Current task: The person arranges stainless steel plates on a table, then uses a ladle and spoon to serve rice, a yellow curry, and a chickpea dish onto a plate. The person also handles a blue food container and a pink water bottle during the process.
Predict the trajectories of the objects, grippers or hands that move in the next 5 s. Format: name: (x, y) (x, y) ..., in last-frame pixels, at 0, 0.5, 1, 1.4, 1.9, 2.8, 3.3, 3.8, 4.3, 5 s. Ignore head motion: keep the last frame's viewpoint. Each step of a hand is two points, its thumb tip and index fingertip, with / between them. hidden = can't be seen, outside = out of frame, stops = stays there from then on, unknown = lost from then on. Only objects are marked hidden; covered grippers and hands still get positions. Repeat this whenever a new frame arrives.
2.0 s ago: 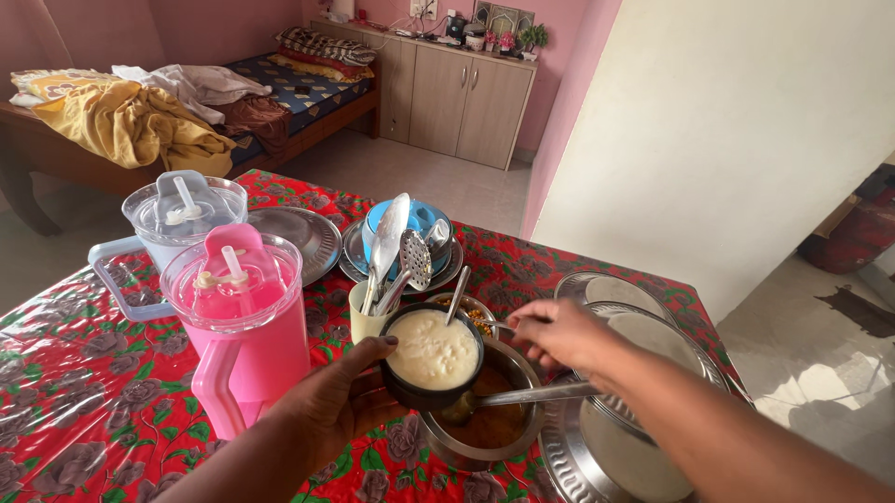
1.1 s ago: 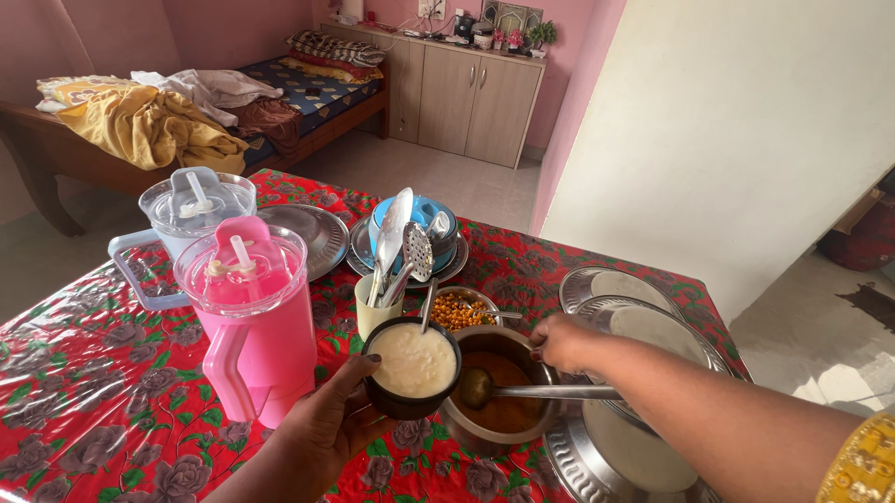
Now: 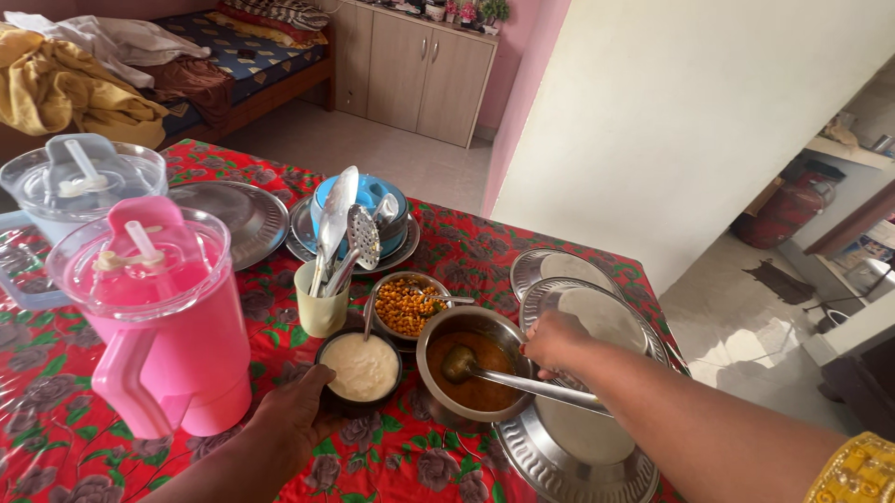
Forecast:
black bowl of curd: (359, 370) (369, 365) (369, 363) (361, 367) (351, 360) (368, 350) (377, 353) stops
steel bowl of chickpeas: (410, 307) (410, 307) (410, 307) (392, 299) (396, 291) (426, 291) (433, 294) stops
left hand: (331, 370)/(329, 380) (326, 379)/(335, 368) (342, 380)/(340, 372) (335, 380)/(330, 369) (328, 380)/(330, 368) (347, 375)/(350, 367) (350, 359)/(334, 354) (326, 284)/(288, 288) (329, 290)/(298, 288) (330, 299)/(308, 290)
right hand: (525, 348)/(528, 356) (525, 351)/(530, 359) (519, 322)/(520, 318) (423, 308)/(402, 305) (412, 327)/(384, 332) (416, 309)/(403, 313) (419, 306)/(414, 304) (399, 310)/(395, 309) (386, 310)/(404, 286) (361, 267)/(357, 261)

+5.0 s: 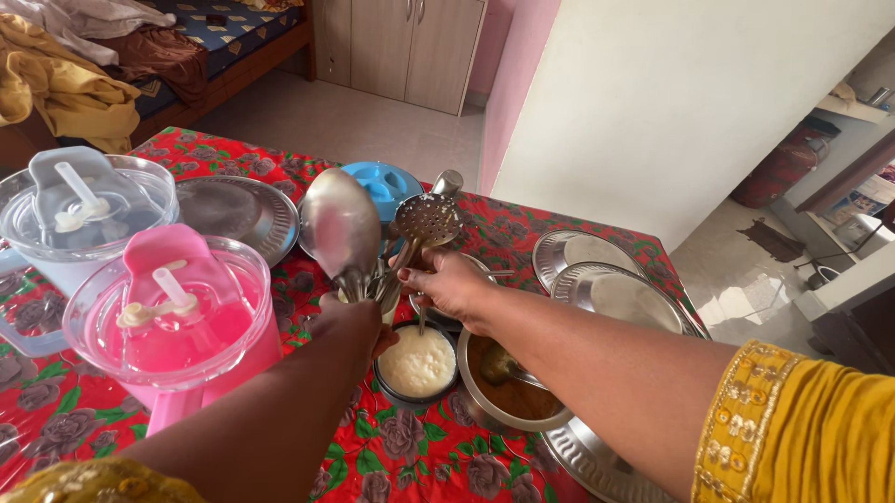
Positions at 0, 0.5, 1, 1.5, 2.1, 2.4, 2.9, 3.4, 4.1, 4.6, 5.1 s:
pink tumbler with handle: (185, 335) (185, 335) (185, 335) (185, 335) (185, 335) (214, 358) (288, 375) (582, 175) (559, 221) stops
left hand: (369, 310)/(342, 300) (377, 310)/(358, 310) (385, 321)/(358, 315) (408, 393)/(366, 376) (379, 453)/(340, 433) (341, 471)/(314, 455) (350, 473)/(331, 469) (371, 469)/(353, 478) (321, 464)/(310, 475) (316, 432)/(307, 456) (109, 388)/outside
right hand: (401, 273)/(393, 266) (425, 290)/(418, 274) (454, 329)/(452, 308) (507, 434)/(509, 403) (250, 486)/(242, 454) (171, 477)/(157, 495) (370, 425)/(353, 432) (723, 182)/(684, 211) (589, 211)/(580, 225) (584, 207)/(577, 223) (578, 211)/(586, 228)

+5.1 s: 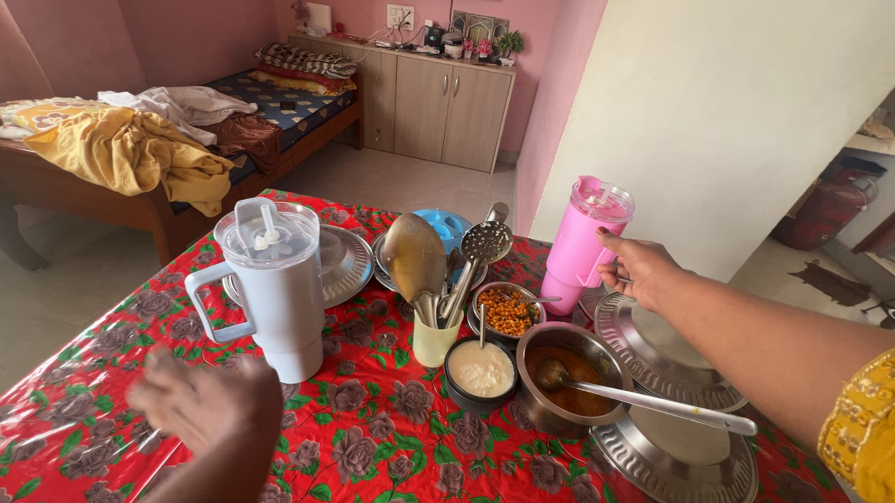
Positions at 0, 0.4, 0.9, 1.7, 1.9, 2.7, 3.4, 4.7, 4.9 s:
light blue tumbler with handle: (278, 292) (289, 292) (342, 295) (336, 344) (323, 338) (525, 77) (523, 206) (524, 229) (524, 229)
left hand: (251, 368)/(160, 356) (265, 269)/(209, 268) (312, 280)/(315, 309) (307, 283)/(319, 303) (301, 280)/(320, 302) (277, 274)/(300, 295) (313, 314)/(327, 331) (331, 311)/(338, 321) (329, 284)/(328, 295)
right hand: (601, 233)/(609, 249) (605, 243)/(608, 246) (431, 328)/(448, 287) (312, 380)/(322, 224) (320, 364)/(320, 227) (556, 28)/outside (508, 176)/(536, 137) (557, 105)/(553, 105) (538, 164)/(536, 160)

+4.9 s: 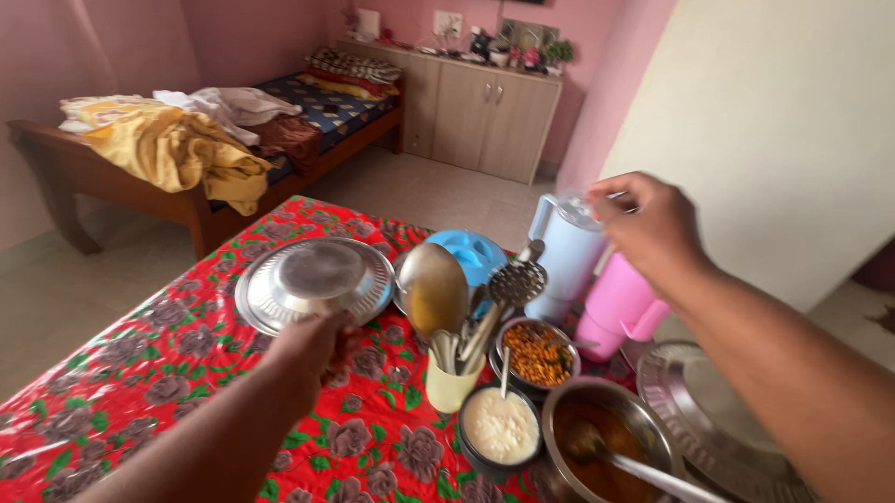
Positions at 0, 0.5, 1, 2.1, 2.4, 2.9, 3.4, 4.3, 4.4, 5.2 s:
blue insulated rice container: (464, 274) (464, 274) (463, 269) (466, 271) (460, 258) (454, 250) (393, 230) (375, 432) (380, 426) (383, 415)
round blue container lid: (466, 256) (466, 256) (466, 247) (465, 237) (476, 217) (469, 170) (432, 125) (390, 390) (415, 379) (409, 385)
left hand: (348, 313)/(346, 326) (375, 239)/(374, 247) (419, 237)/(414, 256) (430, 250)/(422, 268) (436, 254)/(432, 267) (426, 263)/(424, 264) (357, 230)/(367, 236) (320, 424)/(328, 430) (329, 416)/(327, 436) (319, 411)/(312, 432)
right hand: (599, 194)/(596, 189) (505, 203)/(500, 197) (479, 245)/(467, 230) (474, 232)/(467, 222) (484, 215)/(481, 204) (481, 180)/(482, 161) (443, 119)/(438, 115) (409, 392)/(405, 365) (429, 389)/(424, 362) (415, 408)/(416, 382)

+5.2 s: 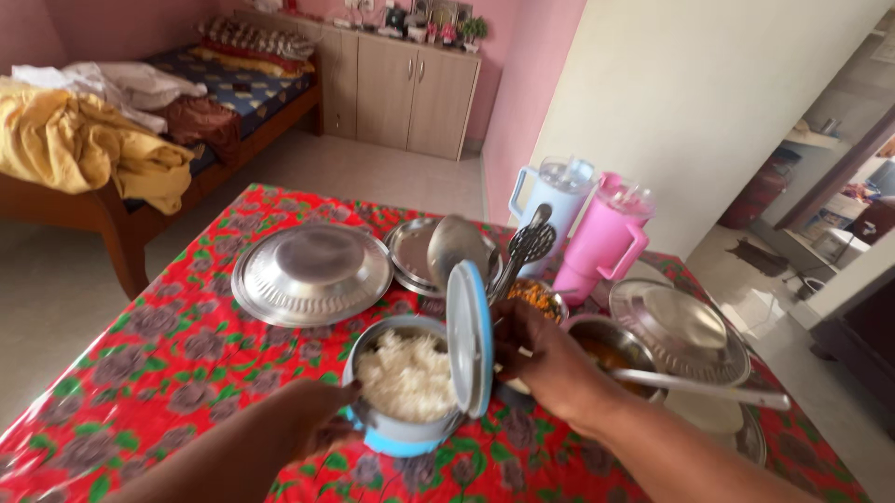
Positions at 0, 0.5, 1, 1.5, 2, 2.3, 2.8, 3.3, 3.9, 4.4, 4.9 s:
blue insulated rice container: (407, 383) (424, 380) (411, 390) (414, 399) (414, 398) (417, 399) (409, 397) (405, 395) (426, 400) (413, 387) (413, 387)
round blue container lid: (470, 337) (511, 340) (441, 371) (416, 372) (415, 374) (417, 376) (410, 374) (405, 372) (419, 367) stops
left hand: (356, 386)/(347, 408) (378, 394)/(373, 388) (368, 404)/(357, 374) (366, 413)/(356, 381) (374, 390)/(352, 382) (386, 385)/(357, 387) (397, 386)/(347, 380) (397, 394)/(336, 376) (376, 368)/(356, 392) (344, 313)/(337, 326) (326, 357)/(311, 351)
right hand: (489, 351)/(483, 330) (526, 365)/(515, 337) (461, 370)/(448, 352) (435, 368)/(417, 357) (422, 384)/(413, 367) (422, 378)/(413, 367) (413, 369)/(411, 358) (397, 370)/(404, 352) (433, 484)/(427, 411) (446, 496)/(425, 432) (467, 445)/(449, 434)

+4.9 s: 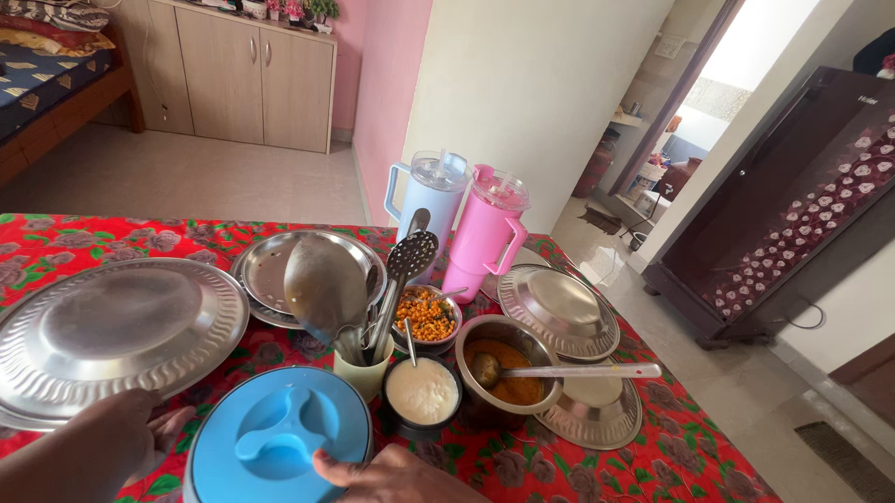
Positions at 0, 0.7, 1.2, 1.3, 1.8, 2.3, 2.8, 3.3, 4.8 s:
large steel cover plate: (115, 333) (111, 332) (90, 326) (84, 327) (119, 336) (107, 330) (100, 369) stops
large steel base plate: hidden hidden (177, 367) (177, 367) (134, 355) (117, 345) (115, 386) (113, 393) (113, 393)
small steel plate: (305, 274) (305, 274) (305, 274) (305, 274) (305, 274) (305, 274) (305, 274) (305, 274) (272, 298)
left hand: (165, 431)/(142, 428) (130, 406)/(136, 400) (66, 391)/(79, 387) (66, 401)/(77, 395) (102, 415)/(108, 414) (96, 410)/(105, 412) (77, 440)/(88, 443) (113, 351)/(88, 345) (227, 325)/(232, 322)
right hand: outside/(334, 498) (357, 490)/(328, 469) (357, 486)/(331, 474) (358, 488)/(332, 477) (365, 488)/(344, 484) (368, 490)/(343, 483) (363, 466)/(343, 462) (345, 428)/(331, 413) (335, 413)/(343, 381)

